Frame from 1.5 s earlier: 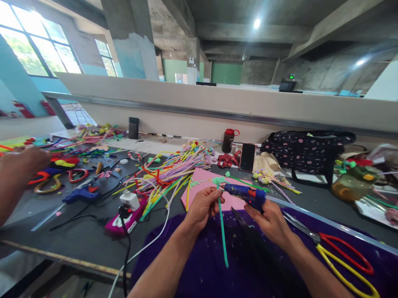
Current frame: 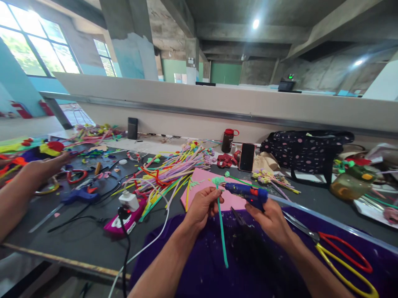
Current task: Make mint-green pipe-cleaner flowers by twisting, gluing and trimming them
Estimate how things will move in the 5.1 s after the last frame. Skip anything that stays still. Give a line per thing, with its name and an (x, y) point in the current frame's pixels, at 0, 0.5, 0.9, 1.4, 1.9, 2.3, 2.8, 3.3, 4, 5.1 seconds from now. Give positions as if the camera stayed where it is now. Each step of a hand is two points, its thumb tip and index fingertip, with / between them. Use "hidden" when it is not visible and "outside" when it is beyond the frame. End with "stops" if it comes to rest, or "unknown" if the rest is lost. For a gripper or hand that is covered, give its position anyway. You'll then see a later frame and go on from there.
mint-green pipe-cleaner flower with stem: (221, 218) (221, 228) (223, 235) (225, 237) (216, 240) (215, 240) (212, 237) (212, 237) (223, 233) (232, 229)
blue hot glue gun: (251, 194) (243, 195) (241, 194) (241, 194) (241, 194) (241, 194) (241, 194) (241, 194) (241, 194) hidden
small mint-green pipe-cleaner petal: (222, 190) (229, 198) (238, 204) (238, 205) (243, 205) (242, 207) (242, 209) (241, 209) hidden hidden
left hand: (221, 190)/(221, 198) (228, 198)/(226, 204) (234, 203)/(233, 214) (238, 205)/(235, 215) (238, 212)/(238, 221) (238, 216)/(237, 223) (238, 216)/(238, 224) (237, 215)/(238, 222) (236, 204)/(235, 210) (238, 208)/(234, 213)
right hand: (249, 205)/(248, 207) (247, 200)/(247, 201) (248, 201)/(244, 199) (244, 209)/(241, 210) (249, 204)/(246, 205) (249, 208)/(245, 210) (248, 209)/(245, 211) (248, 209)/(244, 212) (258, 199)/(251, 194) (240, 202)/(241, 203)

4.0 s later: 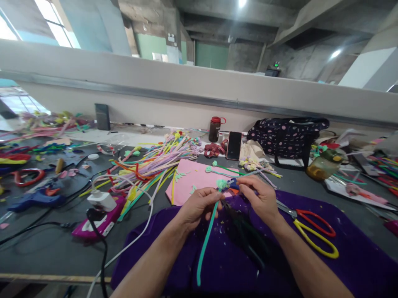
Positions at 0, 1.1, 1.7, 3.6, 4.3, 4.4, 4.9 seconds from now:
mint-green pipe-cleaner flower with stem: (210, 225) (218, 220) (217, 220) (207, 225) (196, 216) (194, 215) (193, 214)
left hand: (222, 194)/(222, 200) (225, 199)/(221, 204) (225, 199)/(222, 205) (213, 202)/(220, 208) (199, 193)/(209, 198) (198, 191)/(207, 196) (195, 185)/(204, 190)
right hand: (244, 188)/(238, 183) (227, 192)/(227, 194) (227, 191)/(227, 195) unknown

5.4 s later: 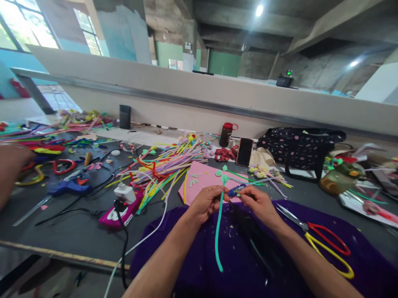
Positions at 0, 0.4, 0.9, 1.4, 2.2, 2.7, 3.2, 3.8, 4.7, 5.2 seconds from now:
mint-green pipe-cleaner flower with stem: (219, 219) (232, 218) (240, 221) (241, 222) stops
small mint-green pipe-cleaner petal: (238, 195) (247, 194) (246, 197) (245, 199) (244, 198) (244, 198) (246, 197) (244, 202) (245, 204) (247, 205)
left hand: (224, 188)/(228, 192) (240, 191)/(241, 194) (242, 195)/(241, 203) (245, 198)/(243, 204) (243, 196)/(242, 205) (244, 197)/(242, 206) (244, 197)/(242, 206) (244, 199)/(241, 206) (246, 202)/(243, 212) (245, 203)/(245, 213)
right hand: (243, 197)/(240, 197) (253, 198)/(248, 196) (251, 198)/(248, 195) (249, 201)/(246, 197) (247, 201)/(243, 198) (249, 199)/(246, 201) (252, 195)/(249, 198) (247, 204)/(245, 204) (248, 205)/(247, 208) (250, 206)/(248, 208)

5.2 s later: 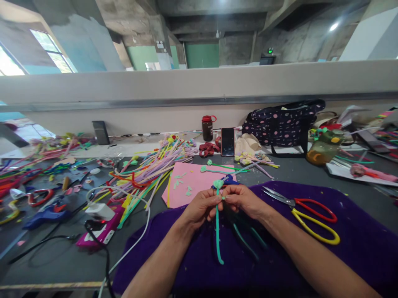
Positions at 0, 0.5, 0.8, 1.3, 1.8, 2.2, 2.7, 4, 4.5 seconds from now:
mint-green pipe-cleaner flower with stem: (217, 219) (217, 219) (217, 218) (217, 218) (218, 218) (218, 219) (217, 217) (219, 217) (208, 216)
small mint-green pipe-cleaner petal: (223, 198) (223, 197) (222, 196) (222, 196) (224, 196) (224, 197) (222, 192) (221, 194) (211, 193)
left hand: (221, 197)/(222, 206) (220, 195)/(221, 203) (220, 194)/(220, 204) (219, 194)/(220, 202) (221, 195)/(221, 202) (222, 196)/(222, 201) (219, 192)/(219, 201) (221, 192)/(222, 200) (210, 187)/(211, 197)
right hand: (225, 199)/(226, 201) (224, 198)/(226, 201) (225, 197)/(227, 199) (226, 197)/(228, 199) (227, 197)/(228, 199) (228, 197)/(228, 201) (229, 186)/(225, 187) (227, 199)/(224, 200) (226, 200)/(225, 200)

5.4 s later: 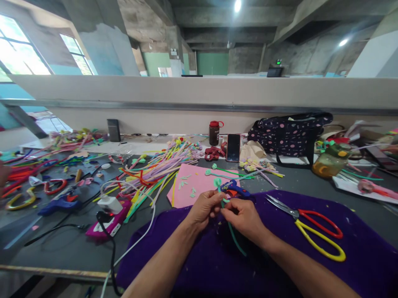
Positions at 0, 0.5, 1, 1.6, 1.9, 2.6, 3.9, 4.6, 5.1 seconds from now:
mint-green pipe-cleaner flower with stem: (228, 217) (217, 221) (211, 211) (211, 210) (212, 209) (213, 208) (212, 215) (217, 214) (217, 214)
blue hot glue gun: (234, 189) (234, 189) (234, 189) (234, 189) (234, 189) (238, 188) (248, 175) (247, 182) (245, 185)
small mint-green pipe-cleaner petal: (226, 200) (218, 196) (212, 191) (212, 190) (213, 190) (214, 191) (211, 191) (217, 193) (217, 194)
left hand: (224, 194)/(225, 200) (217, 189)/(220, 198) (210, 187)/(212, 191) (210, 185)/(213, 191) (211, 185)/(214, 191) (212, 185)/(214, 189) (208, 186)/(210, 189) (215, 187)/(217, 192) unknown
right hand: (224, 211)/(228, 219) (235, 228)/(234, 221) (241, 243)/(241, 218) (241, 247)/(243, 222) (238, 243)/(240, 224) (243, 196)/(245, 195) (250, 194)/(250, 188) (248, 200)/(250, 190) (248, 203)/(246, 189)

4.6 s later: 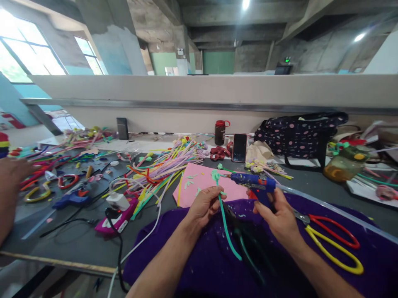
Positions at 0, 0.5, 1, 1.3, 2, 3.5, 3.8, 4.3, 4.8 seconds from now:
mint-green pipe-cleaner flower with stem: (223, 215) (224, 216) (224, 217) (224, 216) (223, 216) (225, 222) (224, 223) (223, 223) (217, 231)
blue hot glue gun: (256, 184) (253, 187) (254, 187) (253, 188) (252, 190) (241, 193) (232, 189) stops
right hand: (257, 202)/(259, 192) (256, 206)/(254, 192) (256, 206)/(253, 194) (256, 207)/(253, 194) (253, 208)/(252, 196) (249, 201)/(249, 190) (235, 207)/(232, 201) (231, 202)/(226, 201) (247, 181)/(245, 184)

